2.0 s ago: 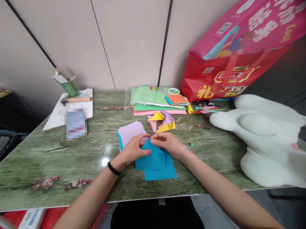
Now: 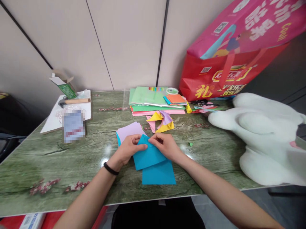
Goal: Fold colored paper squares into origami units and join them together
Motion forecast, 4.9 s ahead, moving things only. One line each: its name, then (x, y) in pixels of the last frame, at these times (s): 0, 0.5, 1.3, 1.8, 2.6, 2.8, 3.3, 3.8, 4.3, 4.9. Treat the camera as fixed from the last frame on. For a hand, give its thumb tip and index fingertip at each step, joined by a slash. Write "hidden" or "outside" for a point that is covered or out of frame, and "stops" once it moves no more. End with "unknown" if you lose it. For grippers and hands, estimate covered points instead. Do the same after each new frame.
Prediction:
blue origami paper: (149, 153) (147, 153) (149, 156) (151, 160) (151, 161) (149, 156) (151, 156) (152, 160) (143, 151) (148, 146)
left hand: (150, 147)/(146, 144) (149, 147)/(146, 144) (150, 150)/(151, 136) (152, 153)/(152, 135) (152, 154)/(153, 135) (151, 150)/(151, 134) (153, 146)/(151, 141) (149, 141)/(148, 146) (140, 133)/(137, 137) (146, 134)/(143, 139)
right hand: (149, 140)/(151, 144) (147, 144)/(151, 145) (148, 143)/(150, 143) (147, 143)/(151, 146) (147, 142)/(152, 146) (149, 140)/(152, 145) (150, 140)/(152, 144) (149, 143)/(152, 147) (154, 139)/(153, 142) (152, 136)/(153, 138)

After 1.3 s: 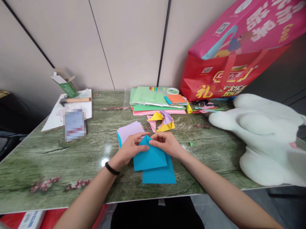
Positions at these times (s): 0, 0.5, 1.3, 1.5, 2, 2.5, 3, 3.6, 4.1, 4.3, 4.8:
blue origami paper: (150, 155) (151, 159) (151, 160) (150, 155) (152, 155) (152, 159) (144, 150) (149, 145) (148, 145) (151, 141) (154, 130)
left hand: (151, 148)/(151, 135) (152, 152)/(153, 134) (153, 153)/(154, 135) (152, 149)/(152, 133) (154, 145)/(151, 140) (150, 140)/(148, 145) (141, 131)/(138, 136) (147, 133)/(144, 138) (148, 136)/(145, 141) (147, 135)/(144, 131) (148, 138)/(148, 133)
right hand: (149, 142)/(151, 142) (148, 142)/(151, 145) (148, 141)/(153, 145) (149, 139)/(153, 144) (150, 139)/(153, 143) (150, 142)/(152, 146) (154, 138)/(154, 142) (153, 135)/(154, 137) (153, 136)/(154, 136) (154, 135)/(155, 135) (160, 137)/(156, 137)

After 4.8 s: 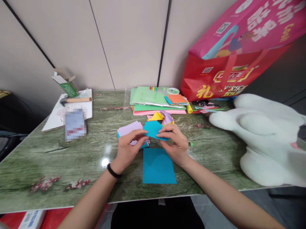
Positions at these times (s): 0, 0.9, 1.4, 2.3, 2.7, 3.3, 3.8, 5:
left hand: (148, 138)/(148, 133) (148, 138)/(150, 133) (148, 137)/(148, 132) (147, 134)/(143, 123) (146, 133)/(144, 128) (146, 134)/(143, 129) (147, 136)/(145, 130) (147, 136)/(145, 132)
right hand: (161, 137)/(156, 137) (153, 138)/(156, 137) stops

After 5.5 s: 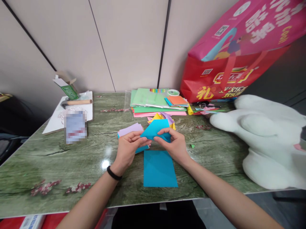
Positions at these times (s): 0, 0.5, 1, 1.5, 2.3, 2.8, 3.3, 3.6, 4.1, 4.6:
blue origami paper: (156, 130) (156, 129) (155, 131) (155, 132) (154, 132) (155, 132) (152, 130) (149, 128) (147, 125) (153, 139)
left hand: (148, 138)/(146, 133) (147, 137)/(147, 132) (150, 140)/(148, 134) (150, 140)/(149, 138) (150, 139)/(148, 138) (151, 141)/(149, 139) (148, 138)/(146, 136) (145, 135)/(142, 133) (142, 133)/(140, 131) (147, 142)/(144, 141)
right hand: (155, 138)/(158, 136) (155, 137)/(158, 135) (154, 139)/(157, 135) (153, 139)/(158, 131) (152, 142)/(160, 124) (154, 141)/(160, 123) unknown

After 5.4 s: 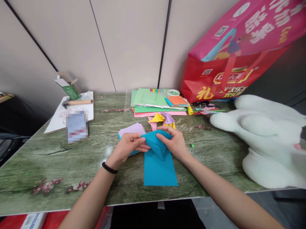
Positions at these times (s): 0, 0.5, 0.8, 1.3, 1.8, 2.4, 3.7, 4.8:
blue origami paper: (156, 142) (158, 143) (156, 144) (153, 144) (153, 146) (152, 153) stops
left hand: (150, 140)/(147, 143) (149, 137)/(147, 144) (148, 135)/(148, 142) (151, 138)/(150, 145) (151, 138)/(148, 146) (153, 144)/(143, 152) (153, 143)/(145, 153) (157, 149)/(143, 153)
right hand: (158, 135)/(157, 130) (157, 136)/(156, 130) (155, 137)/(155, 133) (156, 137)/(151, 131) (154, 137)/(150, 136) (152, 145)/(150, 139) (151, 144)/(151, 140) (151, 144)/(149, 141)

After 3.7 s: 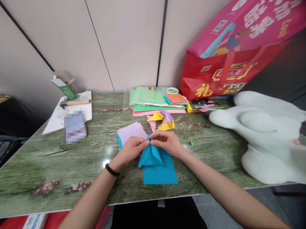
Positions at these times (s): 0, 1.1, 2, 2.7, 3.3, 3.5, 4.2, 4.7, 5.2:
left hand: (152, 142)/(143, 152) (155, 148)/(142, 153) (156, 149)/(140, 151) (157, 151)/(141, 152) (156, 151)/(142, 153) (156, 150)/(142, 153) (156, 149)/(141, 151) stops
right hand: (150, 143)/(149, 139) (150, 143)/(148, 140) (152, 139)/(153, 132) (153, 137)/(153, 137) (154, 136)/(154, 138) (153, 137)/(154, 137) (152, 142)/(155, 137) (151, 141)/(152, 138) (152, 147)/(148, 138)

